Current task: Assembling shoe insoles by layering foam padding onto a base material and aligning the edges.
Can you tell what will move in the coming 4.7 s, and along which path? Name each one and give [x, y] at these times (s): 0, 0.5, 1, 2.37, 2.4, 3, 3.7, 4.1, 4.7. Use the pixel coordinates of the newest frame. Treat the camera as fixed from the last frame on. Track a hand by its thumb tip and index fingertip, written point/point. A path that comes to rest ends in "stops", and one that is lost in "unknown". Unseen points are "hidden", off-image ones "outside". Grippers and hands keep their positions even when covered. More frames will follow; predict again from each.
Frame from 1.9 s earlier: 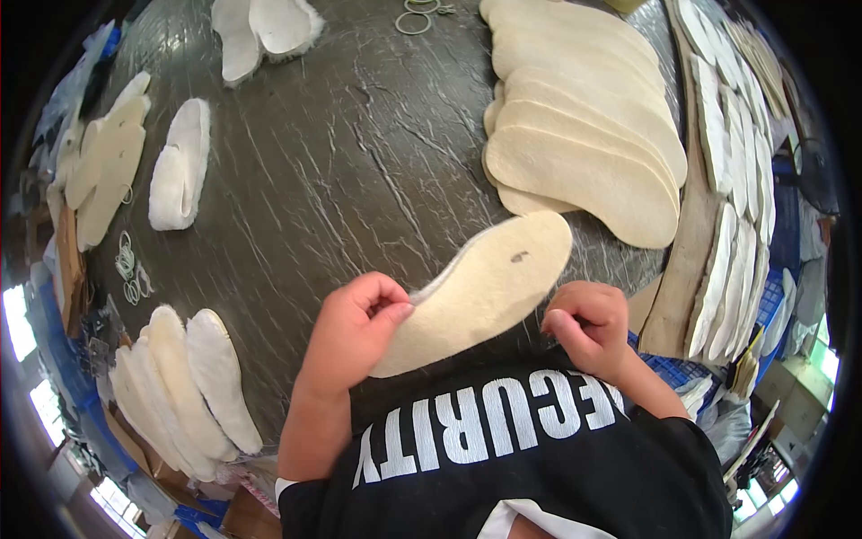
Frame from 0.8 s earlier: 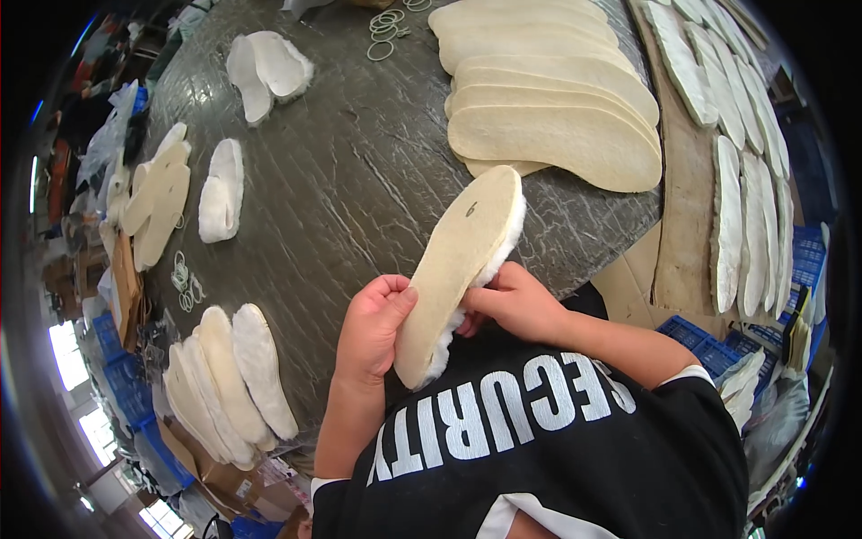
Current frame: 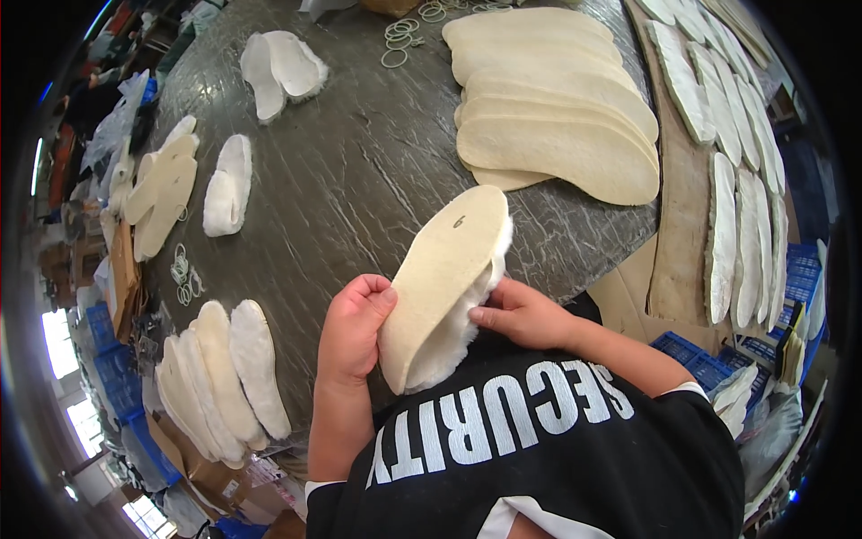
beige felt insole base: [436, 278] [448, 280] [442, 284] [454, 268] [451, 269] [444, 264] [410, 286] [394, 269] [402, 285]
white fluffy insole padding: [458, 313] hidden hidden [428, 309] stops
left hand: [388, 291]/[390, 287] [428, 287]/[429, 261] [427, 294]/[431, 270] [434, 269]/[435, 252] [433, 267]/[434, 250] [417, 263]/[430, 251] [373, 308]/[374, 286] [343, 283]/[354, 260] [370, 299]/[370, 268]
right hand: [465, 317]/[449, 292] [462, 307]/[454, 306] [456, 326]/[443, 328] [505, 299]/[475, 299] [504, 296]/[473, 296] [496, 308]/[471, 304] [455, 363]/[429, 352] [447, 367]/[421, 353] [450, 373]/[423, 360]

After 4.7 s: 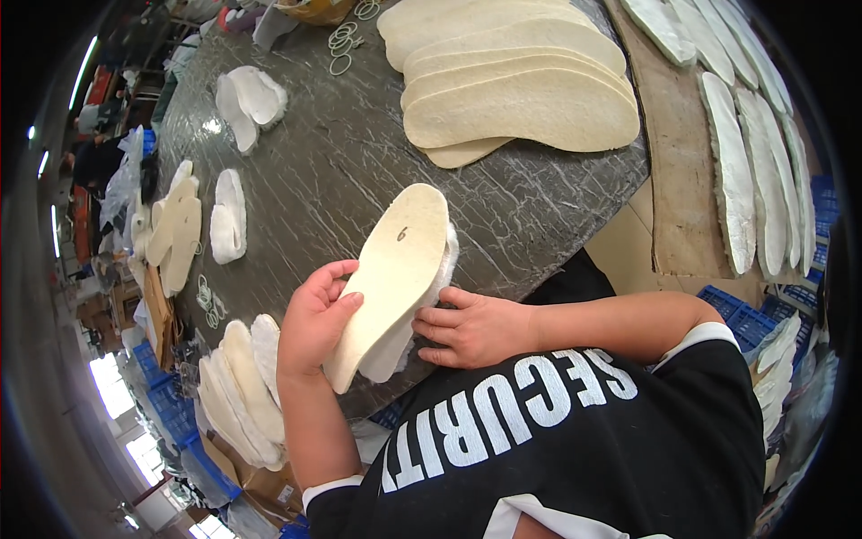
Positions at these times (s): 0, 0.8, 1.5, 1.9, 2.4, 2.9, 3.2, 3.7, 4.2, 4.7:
beige felt insole base: [389, 279] [397, 281] [404, 278] [406, 275] [412, 287] [410, 314] [408, 312] [405, 309] [405, 284] [408, 279]
white fluffy insole padding: [408, 307] [408, 307] [408, 307] [408, 307] [408, 307] [408, 307] [408, 307] [408, 307] [391, 296] [379, 299]
left hand: [358, 296]/[358, 267] [374, 299]/[369, 270] [386, 301]/[373, 270] [387, 301]/[374, 270] [413, 308]/[383, 292] [391, 348]/[375, 340] [385, 332]/[378, 335] [368, 355]/[355, 337] [359, 312]/[369, 311] [355, 305]/[364, 302]
right hand: [451, 360]/[424, 349] [453, 363]/[425, 352] [460, 359]/[439, 350] [463, 336]/[442, 328] [413, 269]/[387, 251] [448, 284]/[399, 267] [437, 282]/[402, 262] [412, 297]/[387, 283] [381, 294]/[380, 288] [375, 276]/[372, 270]

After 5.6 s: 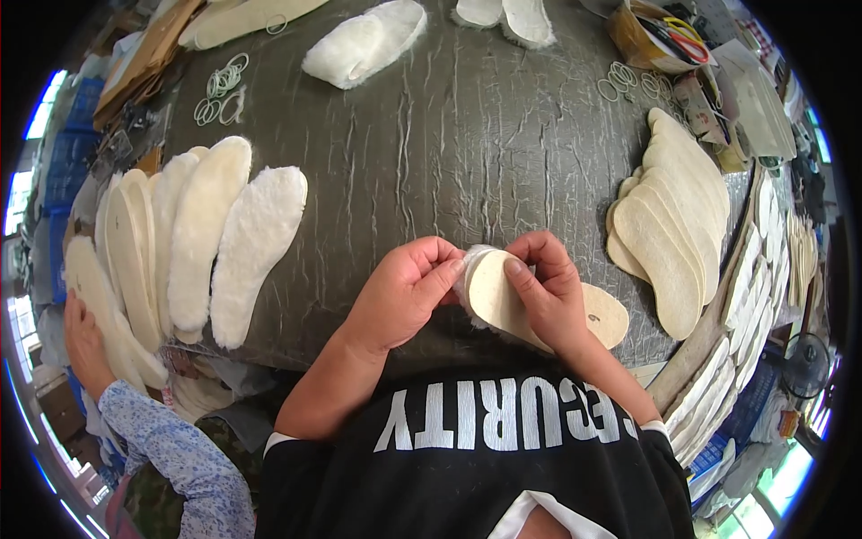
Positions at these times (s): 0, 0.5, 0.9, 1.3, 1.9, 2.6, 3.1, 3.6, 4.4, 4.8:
left hand: [456, 262]/[468, 265] [460, 268]/[468, 272] [456, 262]/[467, 267] [456, 265]/[459, 266] [443, 261]/[440, 262] [467, 276]/[464, 277] [445, 261]/[441, 260] [465, 277]/[461, 279] stops
right hand: [506, 266]/[506, 257] [497, 273]/[504, 260] [498, 284]/[509, 275] [505, 283]/[515, 277] [513, 300]/[519, 294] [503, 275]/[511, 274] [509, 304]/[516, 300] [505, 270]/[509, 272] [509, 266]/[510, 270] [514, 261]/[511, 268]

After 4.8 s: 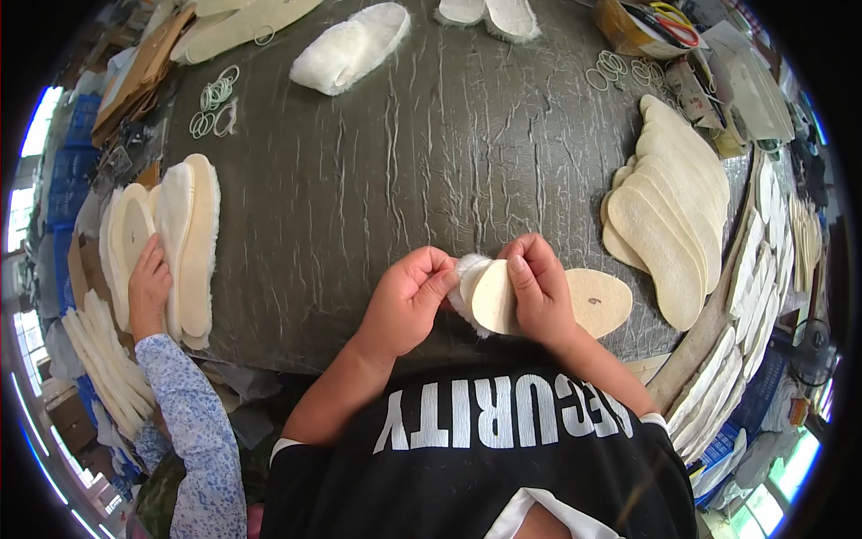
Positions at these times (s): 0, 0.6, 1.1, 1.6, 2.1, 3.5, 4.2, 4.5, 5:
beige felt insole base: [550, 299] [550, 300] [553, 302] [522, 304] [508, 296] hidden hidden hidden hidden
white fluffy insole padding: [469, 284] [467, 286] [466, 278] [486, 286] [493, 327] [529, 285] [427, 229] [167, 238] [197, 232]
beige felt insole base: [659, 252] [659, 252] [659, 252] [659, 252] [659, 252] [659, 252] [659, 252] [659, 252] [645, 233]
left hand: [451, 272]/[457, 278] [457, 278]/[456, 283] [480, 291]/[466, 269] [455, 316]/[438, 275] [436, 259]/[442, 257] [463, 299]/[466, 236] [369, 283]/[344, 228] [156, 259]/[120, 246] [605, 226]/[630, 201]
right hand: [506, 257]/[505, 264] [496, 259]/[501, 266] [489, 273]/[501, 270] [486, 318]/[498, 273] [493, 336]/[492, 265] [484, 307]/[501, 249] [580, 298]/[600, 251] [609, 269]/[633, 255] [625, 238]/[631, 230]

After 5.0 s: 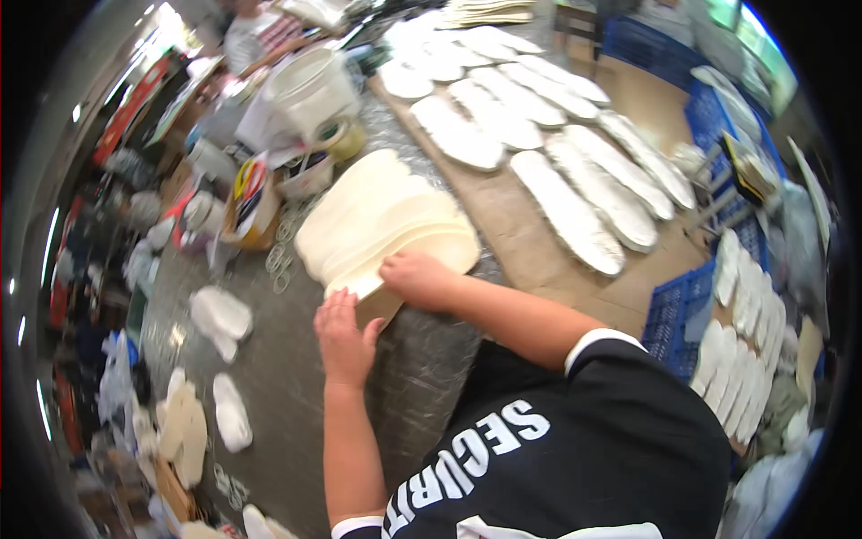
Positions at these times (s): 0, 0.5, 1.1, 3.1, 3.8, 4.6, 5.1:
beige felt insole base: [391, 279] [339, 263] [248, 378] [337, 431] [364, 411] [368, 410] [361, 398]
white fluffy insole padding: [566, 210] [572, 207] [342, 312] [401, 427] stops
left hand: [371, 320]/[353, 298] [318, 284]/[326, 288] [236, 399]/[238, 384] [363, 481]/[328, 462] [385, 466]/[345, 436] [390, 463]/[352, 433] [400, 460]/[357, 426]
right hand: [399, 292]/[393, 285] [557, 236]/[571, 216] [395, 332]/[389, 323] [393, 374]/[380, 359] [401, 376]/[385, 371] [401, 374]/[384, 371] [391, 397]/[352, 357]

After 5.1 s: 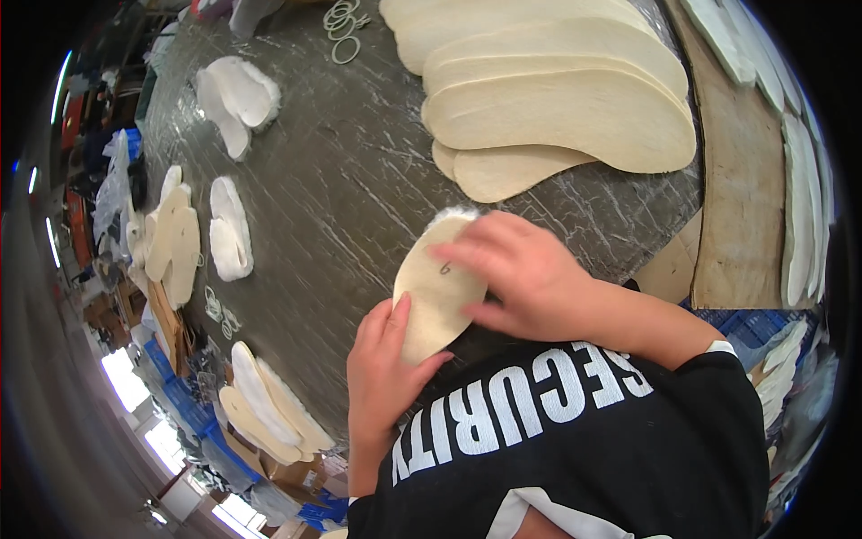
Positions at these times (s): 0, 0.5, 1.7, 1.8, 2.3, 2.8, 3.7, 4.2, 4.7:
beige felt insole base: [435, 291] [453, 321] [451, 313] [441, 320] [440, 322] [444, 314] [445, 309] [446, 300] [479, 275]
left hand: [443, 357]/[402, 299] [407, 364]/[388, 343] [359, 335]/[366, 326] [382, 338]/[391, 329] [401, 336]/[407, 337] [392, 336]/[397, 339] [387, 337]/[388, 338] [391, 321]/[374, 308] [466, 324]/[412, 273]
right hand: [474, 292]/[442, 218] [520, 330]/[445, 271] [425, 333]/[415, 327] [426, 340]/[414, 333] [425, 327]/[418, 318] [424, 316]/[419, 307] [417, 306]/[410, 301] [424, 303]/[401, 288] [464, 339]/[412, 259]

